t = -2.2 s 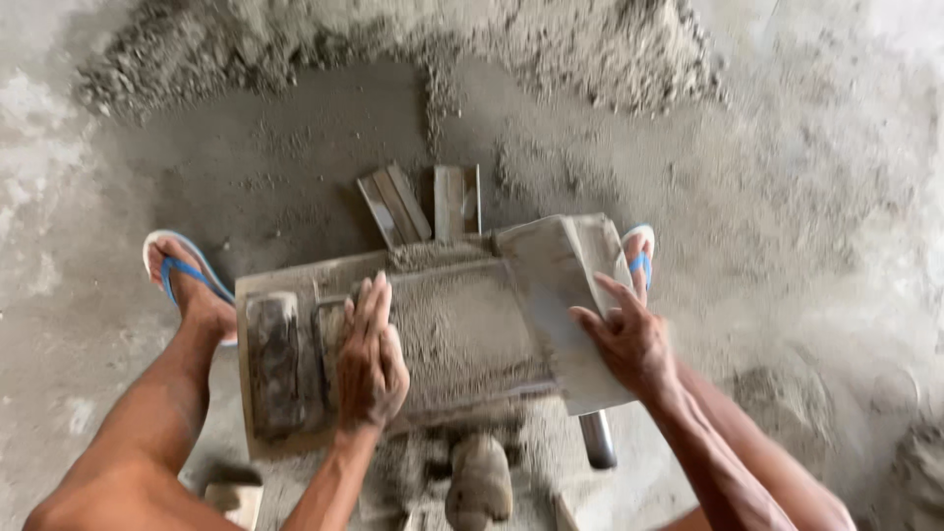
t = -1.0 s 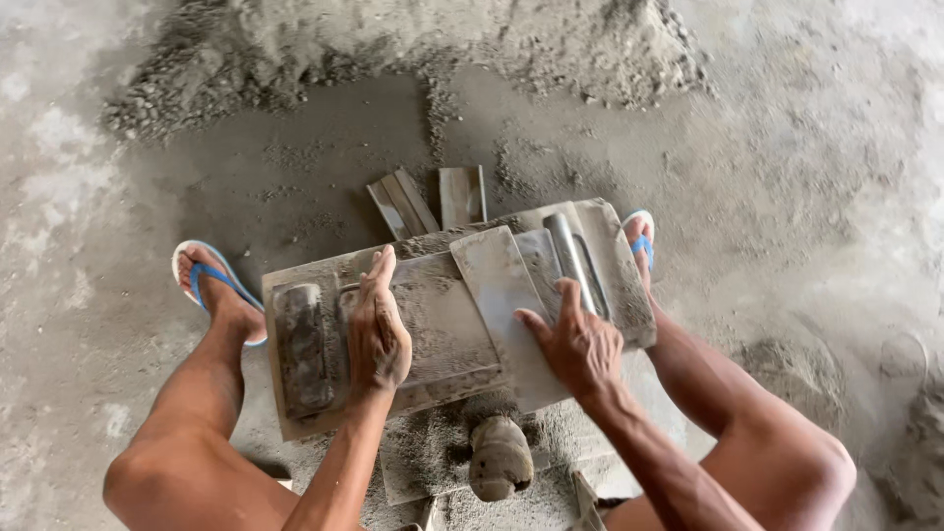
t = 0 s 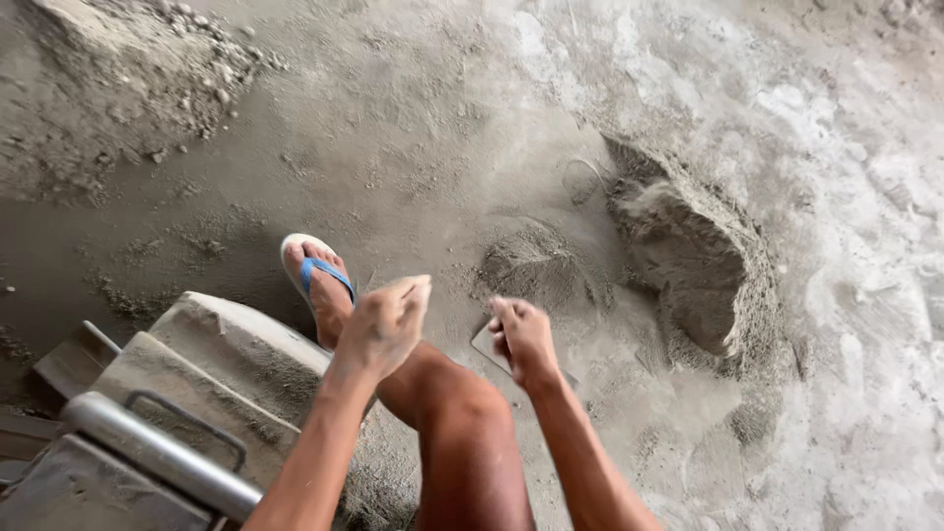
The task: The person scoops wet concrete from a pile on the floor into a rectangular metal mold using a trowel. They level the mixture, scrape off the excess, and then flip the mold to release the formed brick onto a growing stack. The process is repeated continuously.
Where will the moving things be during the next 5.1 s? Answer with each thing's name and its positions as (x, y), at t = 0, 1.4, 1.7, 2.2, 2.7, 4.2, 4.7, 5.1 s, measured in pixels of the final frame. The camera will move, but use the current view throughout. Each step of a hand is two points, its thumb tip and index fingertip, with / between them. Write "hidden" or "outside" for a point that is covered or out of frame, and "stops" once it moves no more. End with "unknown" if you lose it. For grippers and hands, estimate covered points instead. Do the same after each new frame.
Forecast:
steel pipe: (177, 465) (209, 484) (204, 475) (198, 491) outside outside outside outside
left hand: (430, 294)/(429, 302) outside outside outside outside outside outside outside
right hand: (493, 310)/(490, 318) (198, 470)/(218, 478) (200, 464)/(222, 457) (179, 481)/(208, 441) outside outside outside outside

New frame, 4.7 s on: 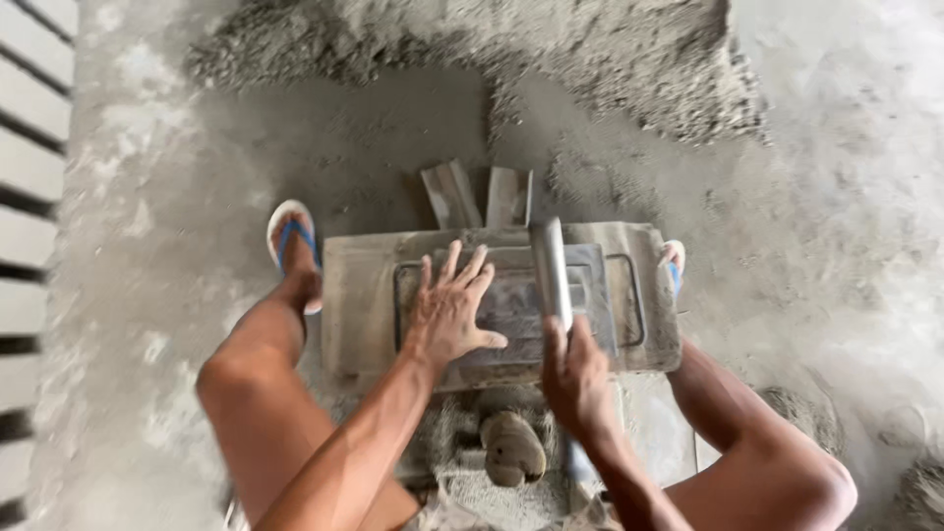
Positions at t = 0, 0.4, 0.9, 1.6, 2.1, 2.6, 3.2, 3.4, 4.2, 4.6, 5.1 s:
steel pipe: (563, 351) (569, 348) (552, 345) (557, 351) (556, 358) (679, 322) (650, 291) stops
rectangular metal mold with side handles: (516, 307) (516, 307) (516, 307) (516, 307) (516, 307) (527, 309) (524, 300) (536, 362) (522, 430) (536, 418) (536, 418)
dark metal press plate with grip: (516, 304) (521, 289) (521, 298) (519, 298) (525, 293) (533, 298) (529, 296) (539, 363) (540, 475) (540, 475) (573, 486)
left hand: (509, 355)/(490, 272) (518, 354)/(492, 268) (505, 352)/(488, 275) (511, 354)/(488, 272) (521, 354)/(490, 271) (428, 258)/(406, 260) (423, 256)/(418, 276) (471, 268)/(454, 283) (441, 430)/(442, 426) (447, 402)/(451, 425) (580, 525)/(564, 465)
right hand: (550, 323)/(546, 349) (557, 317)/(549, 350) (536, 311)/(533, 338) (550, 330)/(545, 356) (553, 343)/(545, 365) (669, 299)/(671, 326) (628, 258)/(625, 256) (664, 373)/(653, 365) (619, 431)/(616, 437) (648, 420)/(633, 412) (630, 519)/(635, 463)

